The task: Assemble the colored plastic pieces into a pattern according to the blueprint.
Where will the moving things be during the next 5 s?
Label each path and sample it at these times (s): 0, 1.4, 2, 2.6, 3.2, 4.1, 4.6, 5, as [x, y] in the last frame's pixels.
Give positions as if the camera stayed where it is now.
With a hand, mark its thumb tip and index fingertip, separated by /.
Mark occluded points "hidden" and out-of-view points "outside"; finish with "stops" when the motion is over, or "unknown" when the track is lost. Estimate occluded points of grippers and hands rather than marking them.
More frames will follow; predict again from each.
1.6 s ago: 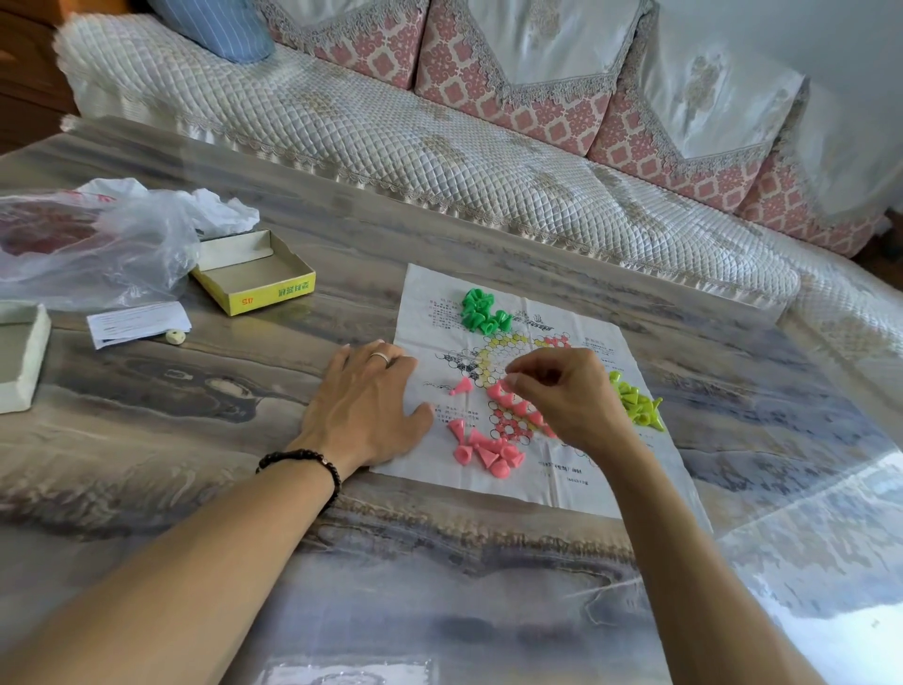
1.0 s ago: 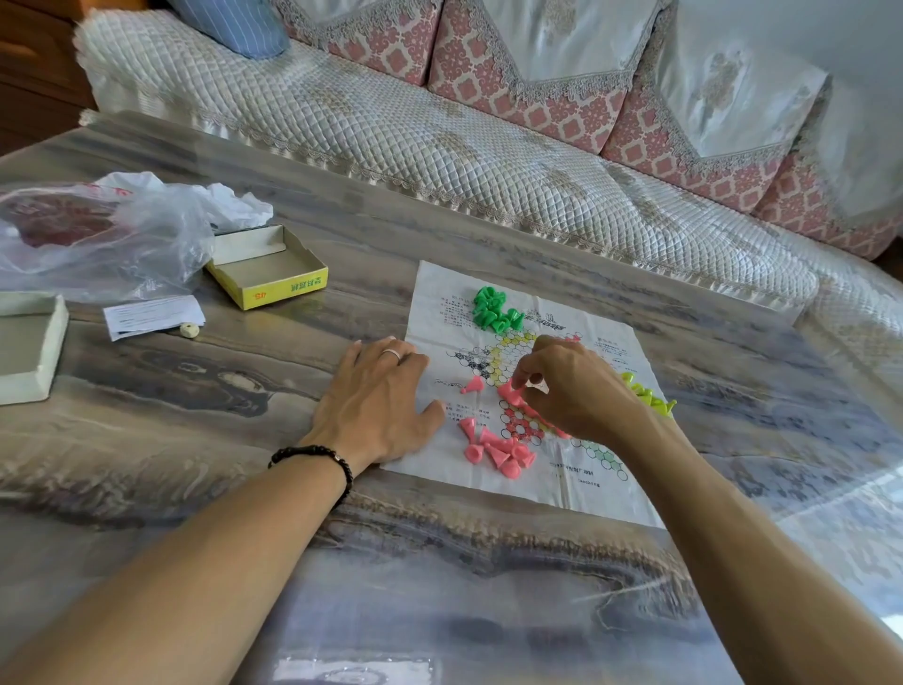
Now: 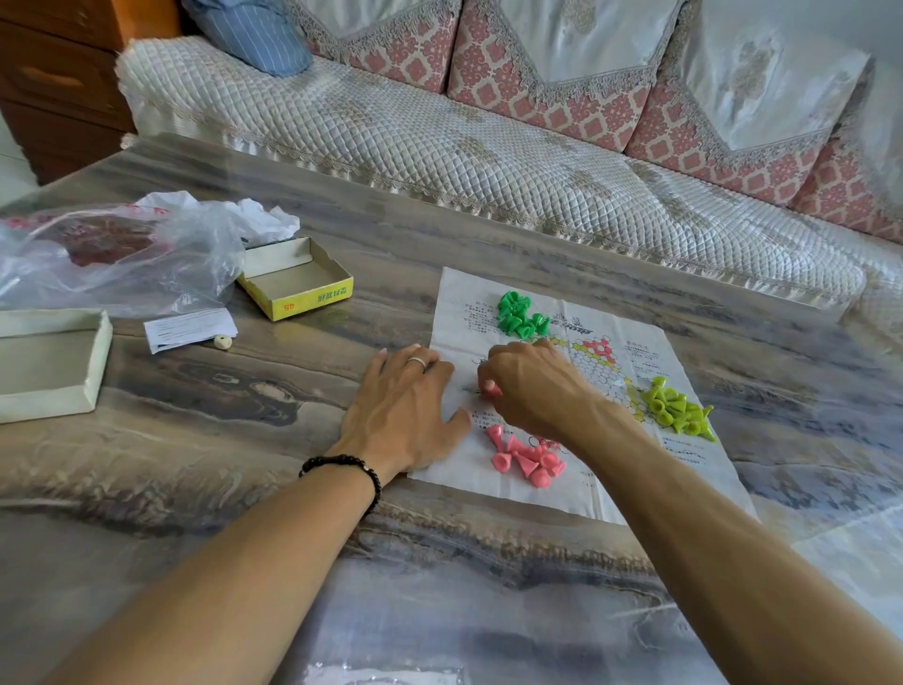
pink plastic cone peg: [491, 387] [540, 410] [537, 411] stops
pink plastic cone peg: [495, 435] [495, 435] [494, 432] [542, 407] [566, 418] [560, 418] [555, 419] [551, 420]
pink plastic cone peg: [552, 463] [552, 463] [552, 463] [552, 463] [552, 463] [552, 463] [543, 456] [545, 439]
right hand: [491, 386]/[480, 384] [552, 406]/[550, 404] [493, 422]/[487, 420] [538, 396]/[551, 387] [585, 411]/[577, 413] [565, 412]/[570, 411] [545, 457]/[533, 446] [552, 433]/[553, 435]

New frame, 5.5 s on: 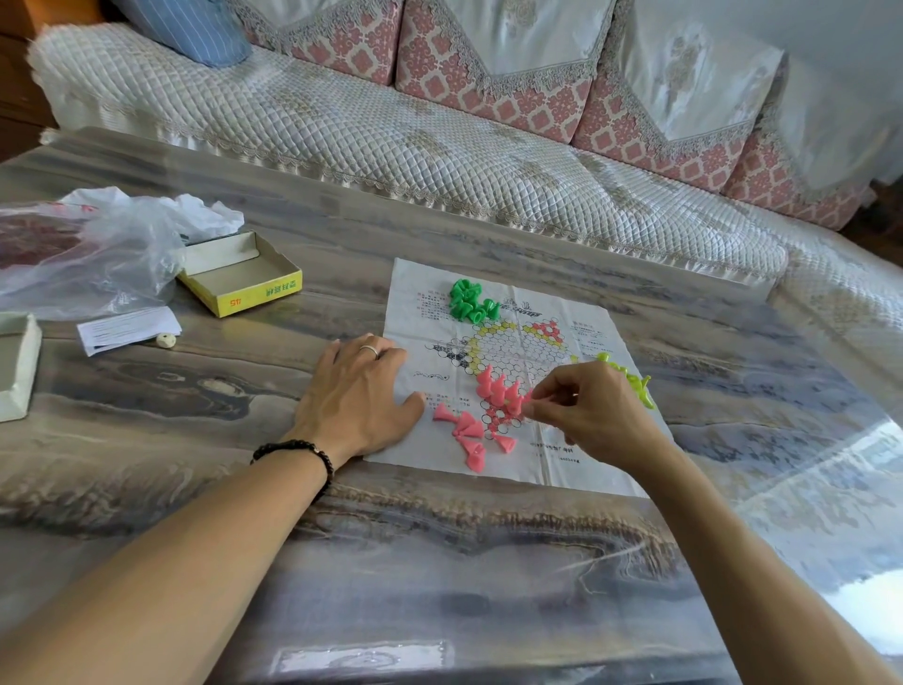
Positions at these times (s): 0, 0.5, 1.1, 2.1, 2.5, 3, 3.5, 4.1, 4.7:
pink plastic cone peg: [504, 443] [504, 443] [504, 443] [509, 404] [496, 399] [489, 398] hidden hidden hidden
pink plastic cone peg: [473, 429] [473, 429] [473, 429] [473, 429] [473, 429] [473, 429] [469, 425] [473, 399] [519, 406]
right hand: [522, 406]/[535, 409] [549, 398]/[543, 402] [551, 398]/[546, 412] [517, 393]/[509, 402] [501, 387]/[492, 387] [491, 385]/[485, 385] [476, 406]/[457, 402] [461, 395]/[464, 393] [526, 394]/[528, 396]

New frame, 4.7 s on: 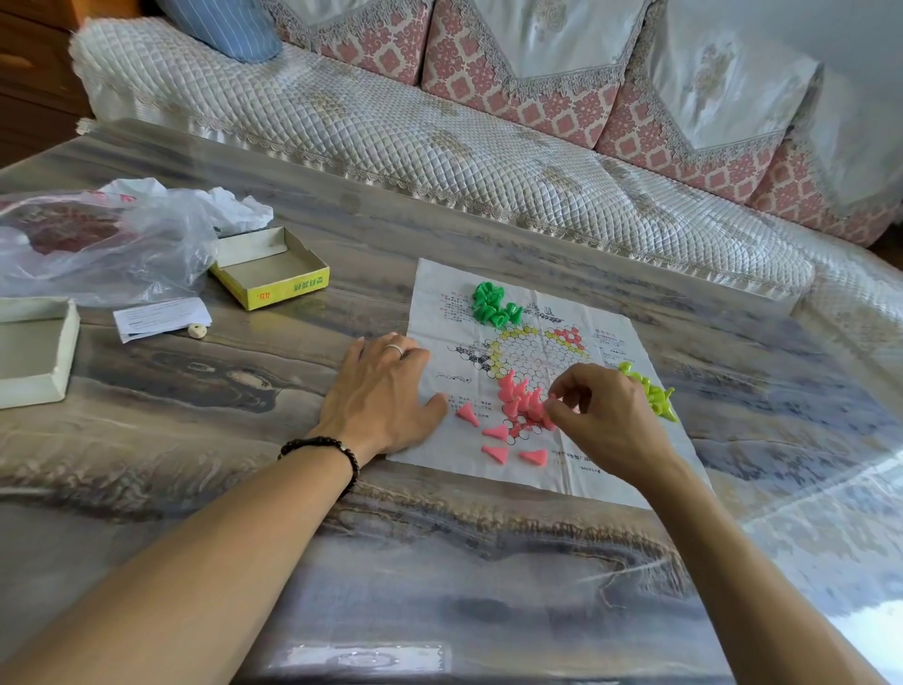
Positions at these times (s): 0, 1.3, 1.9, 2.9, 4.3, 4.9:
pink plastic cone peg: [497, 431] [499, 425] [513, 413] [540, 428] hidden hidden
pink plastic cone peg: [535, 456] [535, 456] [535, 456] [535, 456] [517, 423] [514, 422]
right hand: [550, 401]/[552, 403] [497, 419]/[482, 407] [512, 404]/[501, 404] [552, 417]/[541, 420] [525, 415]/[518, 416] [520, 405]/[515, 399]

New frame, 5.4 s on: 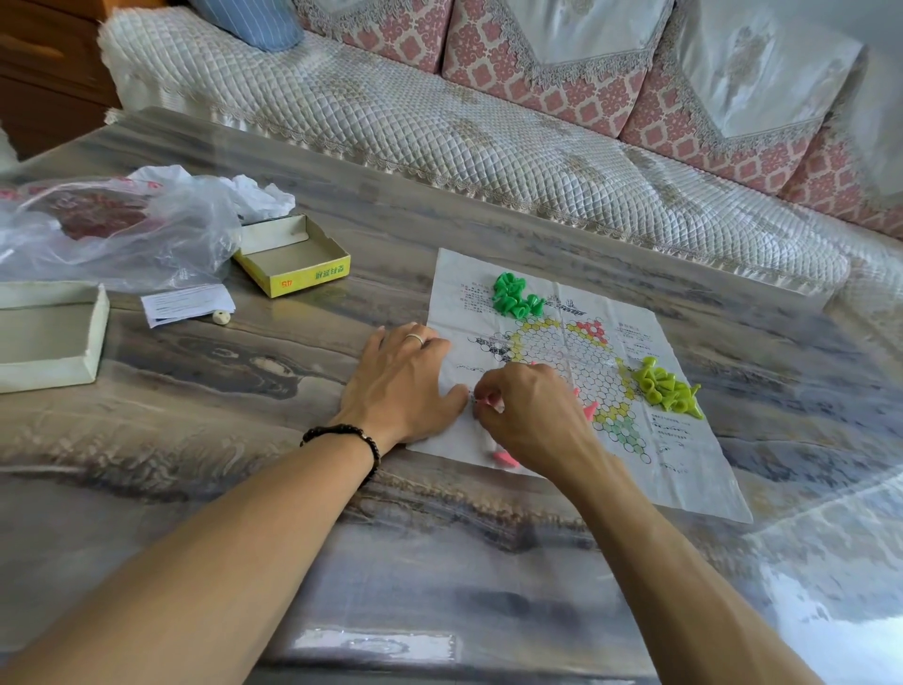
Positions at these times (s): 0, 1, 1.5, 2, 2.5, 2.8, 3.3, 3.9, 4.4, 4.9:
pink plastic cone peg: [485, 404] [550, 431] [546, 427] hidden hidden hidden hidden [545, 427] stops
pink plastic cone peg: [505, 458] [505, 458] [505, 458] [505, 458] [530, 419] [549, 420] [533, 430] stops
left hand: [466, 383]/[446, 343] [466, 382]/[445, 344] [467, 380]/[446, 343] [466, 380]/[446, 344] [465, 381]/[445, 346] [465, 382]/[447, 347] [464, 385]/[444, 351] [471, 377]/[448, 335] [475, 301]/[460, 278] [480, 300]/[452, 289]
right hand: [481, 394]/[472, 393] [554, 426]/[554, 431] [567, 417]/[556, 424] [522, 427]/[521, 425] [531, 411]/[521, 409] [551, 413]/[548, 418] [541, 420]/[534, 418] [542, 381]/[542, 380] [560, 305]/[555, 299] [540, 298]/[537, 300]

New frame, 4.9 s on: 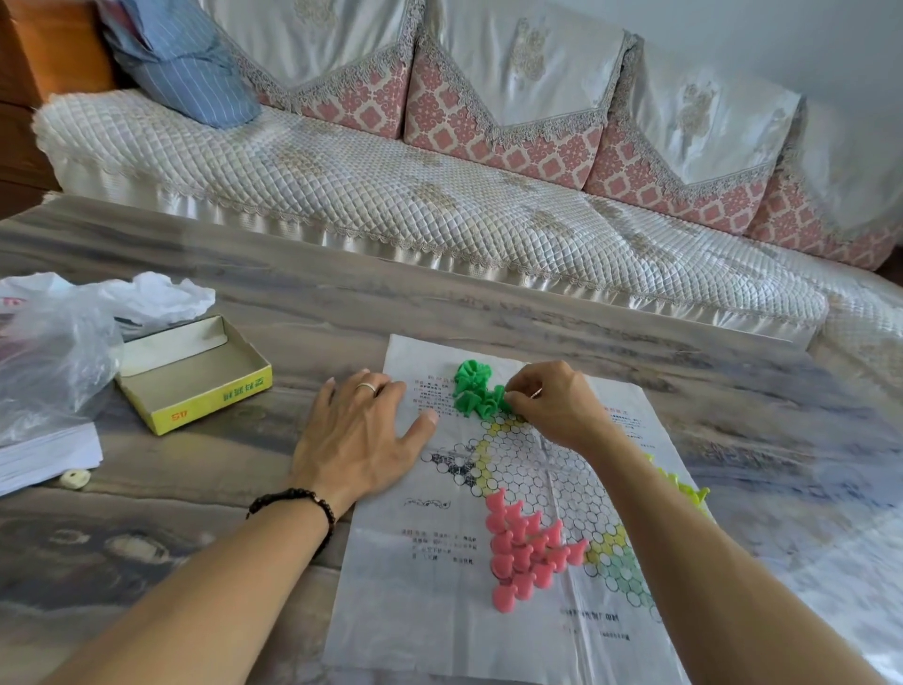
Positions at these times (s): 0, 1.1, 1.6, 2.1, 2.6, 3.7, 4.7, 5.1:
green plastic cone peg: [502, 397] [506, 371] [535, 395] [525, 412] stops
green plastic cone peg: hidden [486, 408] [486, 408] [486, 408] [486, 408] [489, 389] [541, 419] [542, 420]
right hand: [509, 391]/[506, 392] [504, 363]/[505, 366] [541, 395]/[541, 396] [533, 410]/[528, 414] [543, 381]/[537, 369] [489, 390]/[484, 383] [551, 415]/[547, 420] [546, 413]/[550, 400]

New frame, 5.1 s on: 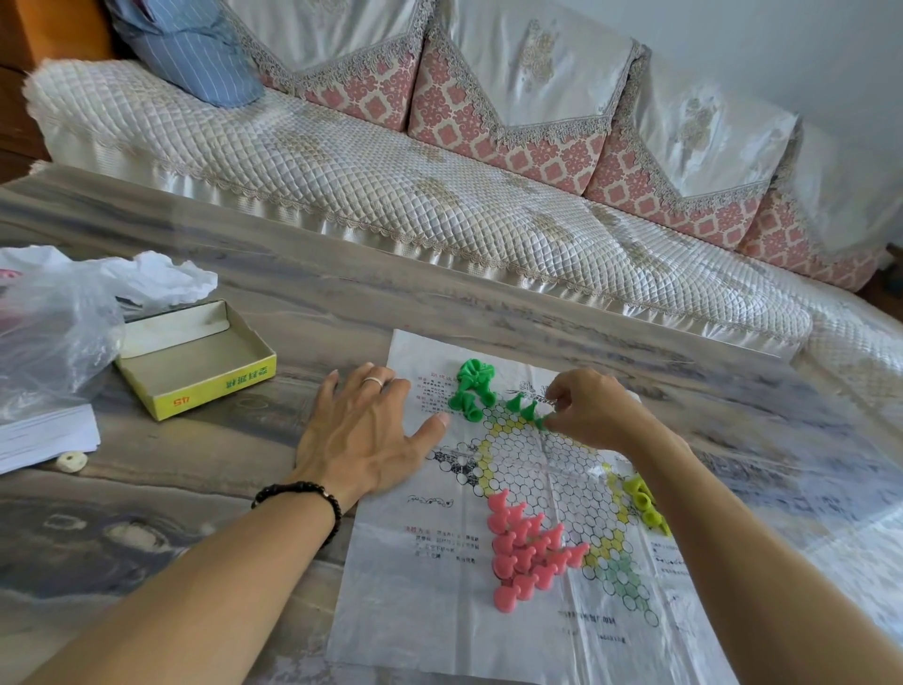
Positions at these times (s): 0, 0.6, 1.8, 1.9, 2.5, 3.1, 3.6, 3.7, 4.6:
green plastic cone peg: [473, 412] [479, 402] [526, 424] [528, 420] [528, 423] [528, 425] [528, 425] [528, 425] hidden
green plastic cone peg: hidden hidden [472, 412] [472, 412] [467, 404] [515, 381] [516, 406] [515, 412] hidden
right hand: [548, 416]/[552, 403] [490, 394]/[475, 390] [537, 411]/[526, 410] [532, 415]/[524, 404] [468, 412]/[481, 407] [514, 373]/[513, 376] [529, 391]/[514, 391] [528, 394]/[513, 395] [464, 399]/[458, 384]

